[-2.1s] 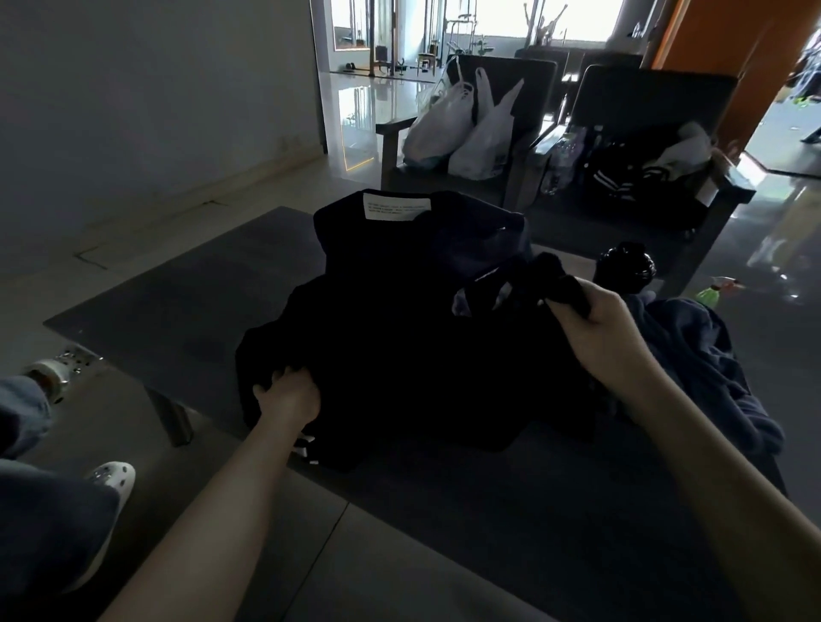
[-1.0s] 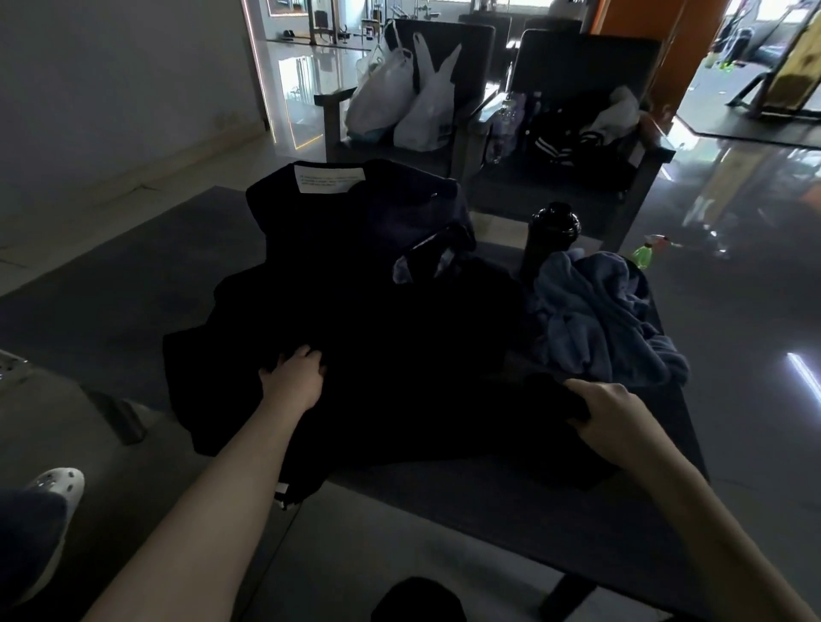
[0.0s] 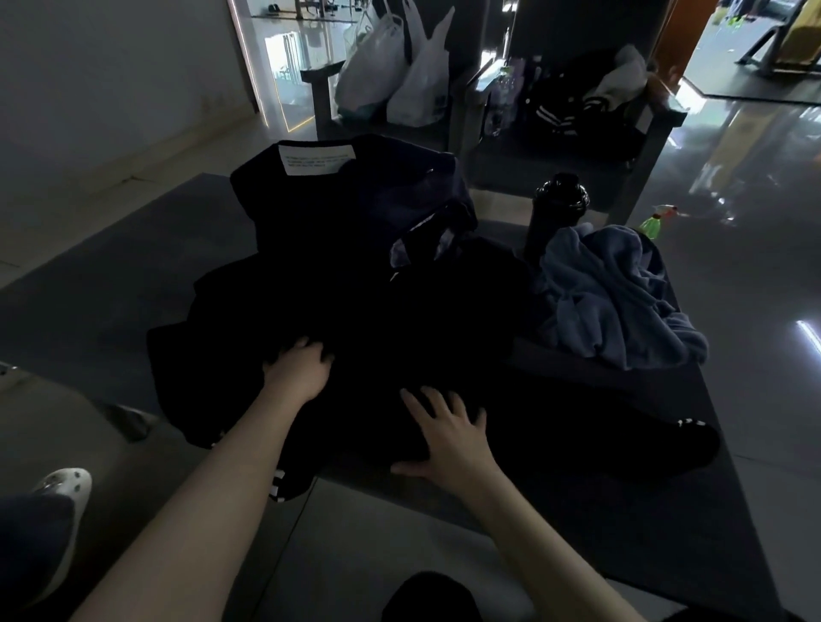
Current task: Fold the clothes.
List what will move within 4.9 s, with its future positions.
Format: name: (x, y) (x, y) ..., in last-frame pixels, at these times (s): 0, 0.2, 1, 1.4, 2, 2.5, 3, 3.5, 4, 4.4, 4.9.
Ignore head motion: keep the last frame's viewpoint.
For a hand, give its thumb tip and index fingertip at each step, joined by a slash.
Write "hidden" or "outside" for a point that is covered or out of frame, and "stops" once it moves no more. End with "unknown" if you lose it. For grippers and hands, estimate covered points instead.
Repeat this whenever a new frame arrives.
black sports pants with white stripes: (494, 417) (499, 413) (516, 421) (521, 431) (551, 452) (560, 446) (575, 408) (544, 399) (544, 395) (537, 333) (556, 343)
left hand: (331, 351)/(322, 339) (332, 355)/(322, 341) (465, 459)/(450, 411) (403, 507)/(420, 421) (449, 421)/(450, 390) (481, 383)/(487, 386) (450, 348)/(451, 347) (438, 253)/(442, 262) (421, 273)/(432, 272) (421, 218)/(423, 207) (530, 330)/(516, 322)
right hand: (393, 464)/(405, 387) (450, 423)/(439, 394) (490, 453)/(500, 389) (500, 463)/(523, 394) (443, 464)/(452, 385) (589, 350)/(589, 363) (696, 327)/(680, 340) (716, 350)/(705, 343) (746, 344)/(727, 336) (716, 283)/(704, 287) (664, 330)/(663, 330)

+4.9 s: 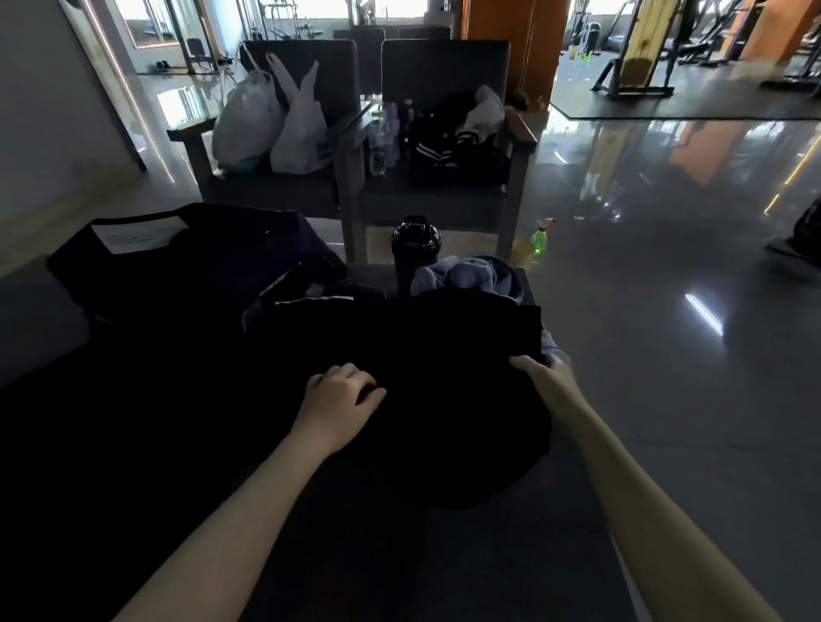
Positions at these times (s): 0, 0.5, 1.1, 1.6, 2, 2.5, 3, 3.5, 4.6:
black sports pants with white stripes: (417, 391) (413, 403) (416, 429) (409, 426) (413, 439) (413, 460) (413, 449) (413, 431) (430, 419)
left hand: (384, 384)/(376, 376) (401, 500)/(362, 437) (364, 366)/(349, 371) (420, 549)/(373, 475) (288, 521)/(297, 502) (248, 525)/(260, 550) (294, 399)/(275, 406) (325, 340)/(309, 307) (376, 417)/(365, 389)
right hand: (513, 359)/(516, 357) (508, 388)/(509, 378) (538, 389)/(533, 403) (498, 484)/(507, 417) (566, 481)/(575, 477) (597, 510)/(601, 511) (546, 418)/(565, 402) (510, 351)/(518, 336) (509, 436)/(534, 401)

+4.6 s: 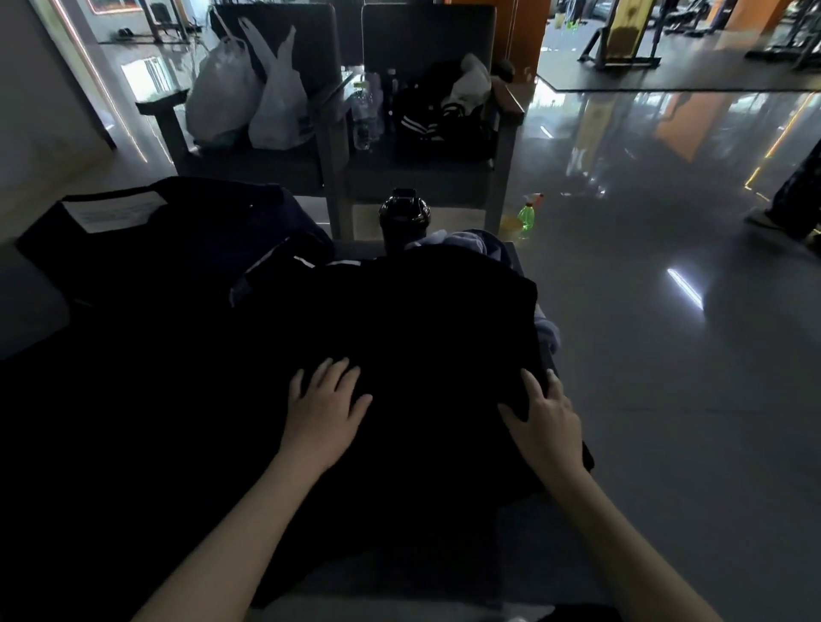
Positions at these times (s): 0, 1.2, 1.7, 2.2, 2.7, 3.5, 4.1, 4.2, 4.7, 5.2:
black sports pants with white stripes: (423, 391) (403, 437) (407, 442) (402, 448) (394, 447) (388, 435) (394, 445) (391, 449) (400, 429) (396, 413)
left hand: (371, 390)/(359, 364) (277, 519)/(253, 491) (267, 458)/(250, 460) (253, 558)/(262, 542) (201, 517)/(221, 496) (223, 440)/(185, 430) (167, 488)/(166, 480) (178, 487)/(182, 493) (125, 434)/(152, 405) (173, 419)/(170, 391)
right hand: (501, 404)/(524, 371) (576, 508)/(586, 493) (564, 517)/(586, 486) (566, 571)/(552, 509) (597, 552)/(572, 521) (581, 466)/(581, 463) (590, 471)/(592, 467) (591, 468)/(594, 462) (640, 431)/(636, 420) (607, 393)/(606, 383)

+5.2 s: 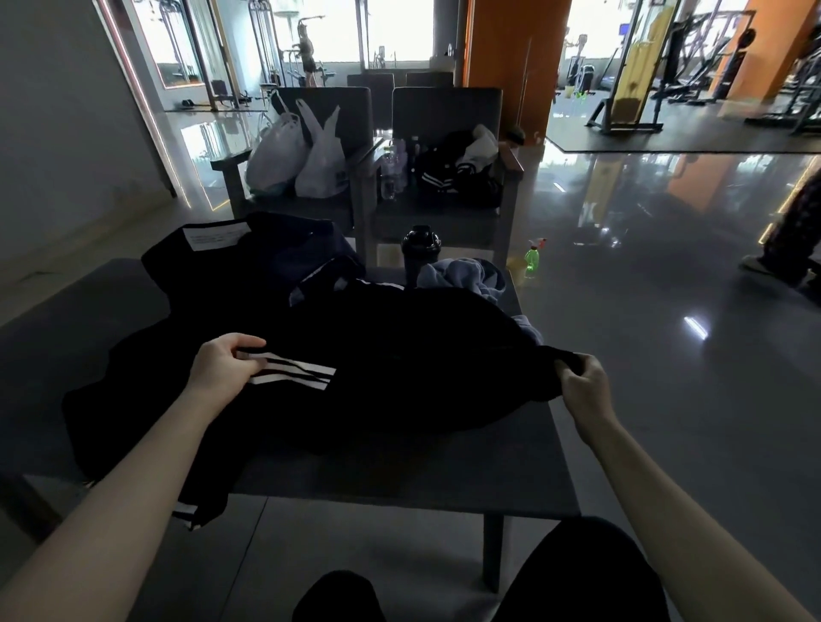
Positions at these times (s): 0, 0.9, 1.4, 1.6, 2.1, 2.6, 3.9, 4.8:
black sports pants with white stripes: (410, 365) (423, 350) (434, 355) (438, 357) (431, 351) (430, 339) (416, 400) (416, 411)
left hand: (265, 359)/(264, 342) (347, 290)/(342, 264) (375, 294)/(389, 268) (383, 299)/(391, 291) (347, 292)/(352, 292) (317, 275)/(329, 280) (349, 391)/(343, 373) (334, 495)/(330, 441)
right hand: (559, 360)/(560, 355) (522, 333)/(523, 328) (529, 353)/(527, 347) (529, 356)/(526, 349) (536, 349)/(536, 346) (564, 321)/(567, 316) (527, 384)/(551, 359) (442, 465)/(436, 438)

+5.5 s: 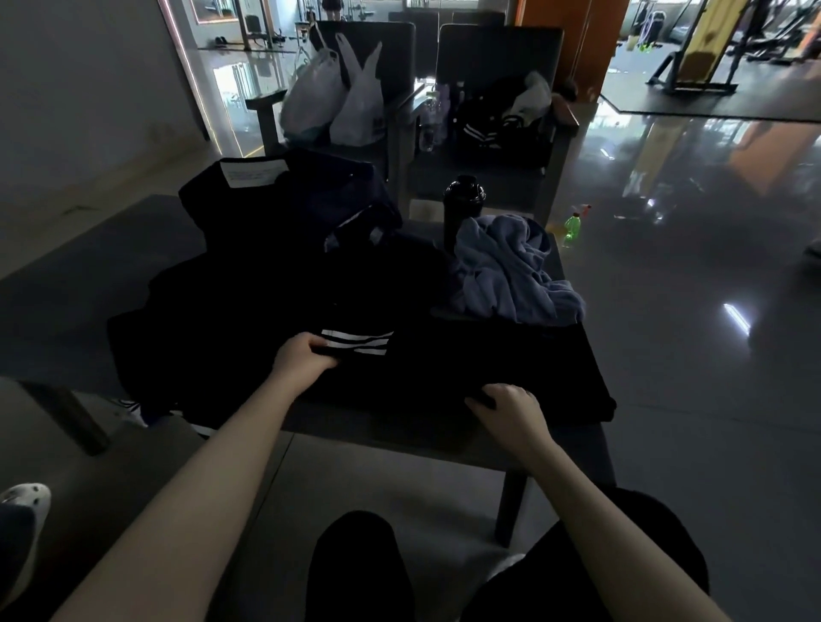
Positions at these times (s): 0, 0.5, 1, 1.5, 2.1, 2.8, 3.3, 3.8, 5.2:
black sports pants with white stripes: (449, 369) (446, 377) (443, 385) (449, 383) (459, 380) (450, 378) (421, 382) (413, 375) (436, 390)
left hand: (337, 357)/(326, 340) (317, 360)/(313, 353) (369, 380)/(366, 362) (423, 390)/(412, 364) (445, 391)/(432, 361) (443, 391)/(432, 360) (435, 386)/(433, 361) (422, 387)/(419, 359) (406, 371)/(416, 356)
right hand: (467, 399)/(481, 414) (467, 379)/(486, 413) (459, 392)/(474, 399) (470, 411)/(468, 416) (572, 405)/(603, 391) (580, 385)/(589, 374) (478, 417)/(492, 370) (465, 367)/(474, 337) (454, 403)/(475, 366)

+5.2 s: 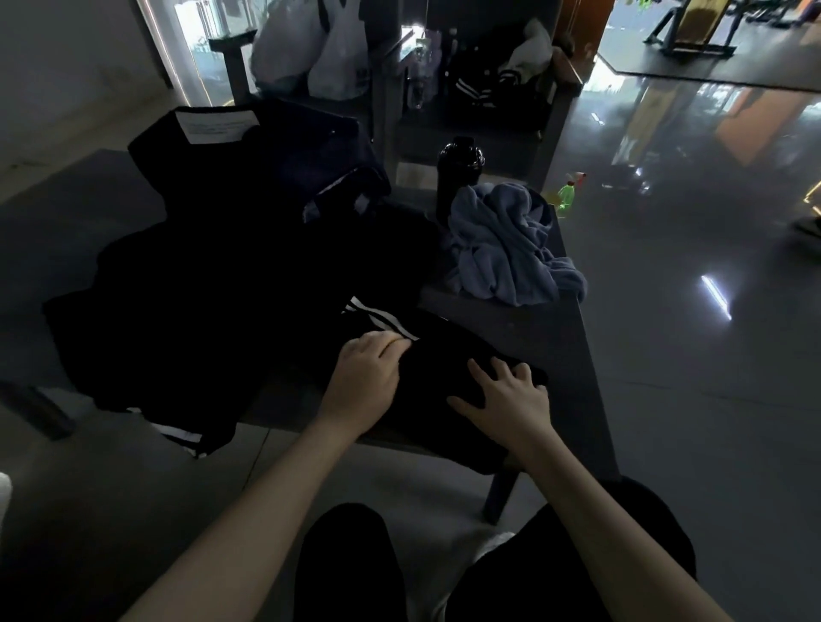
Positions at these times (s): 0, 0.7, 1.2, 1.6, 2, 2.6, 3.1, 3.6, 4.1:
black sports pants with white stripes: (430, 382) (457, 401) (461, 399) (458, 365) (453, 364) (456, 371) (463, 376) (464, 377) (463, 384)
left hand: (397, 363)/(408, 344) (428, 487)/(441, 425) (403, 435)/(423, 409) (408, 353)/(414, 359) (415, 356)/(391, 350) (409, 342)/(391, 361) (407, 310)/(403, 320) (410, 312)/(384, 319) (411, 350)/(389, 355)
right hand: (450, 396)/(472, 355) (509, 448)/(514, 440) (536, 491)/(503, 406) (498, 393)/(507, 389) (494, 347)/(494, 360) (516, 353)/(514, 370) (540, 328)/(531, 352) (527, 337)/(540, 350) (528, 389)/(533, 365)

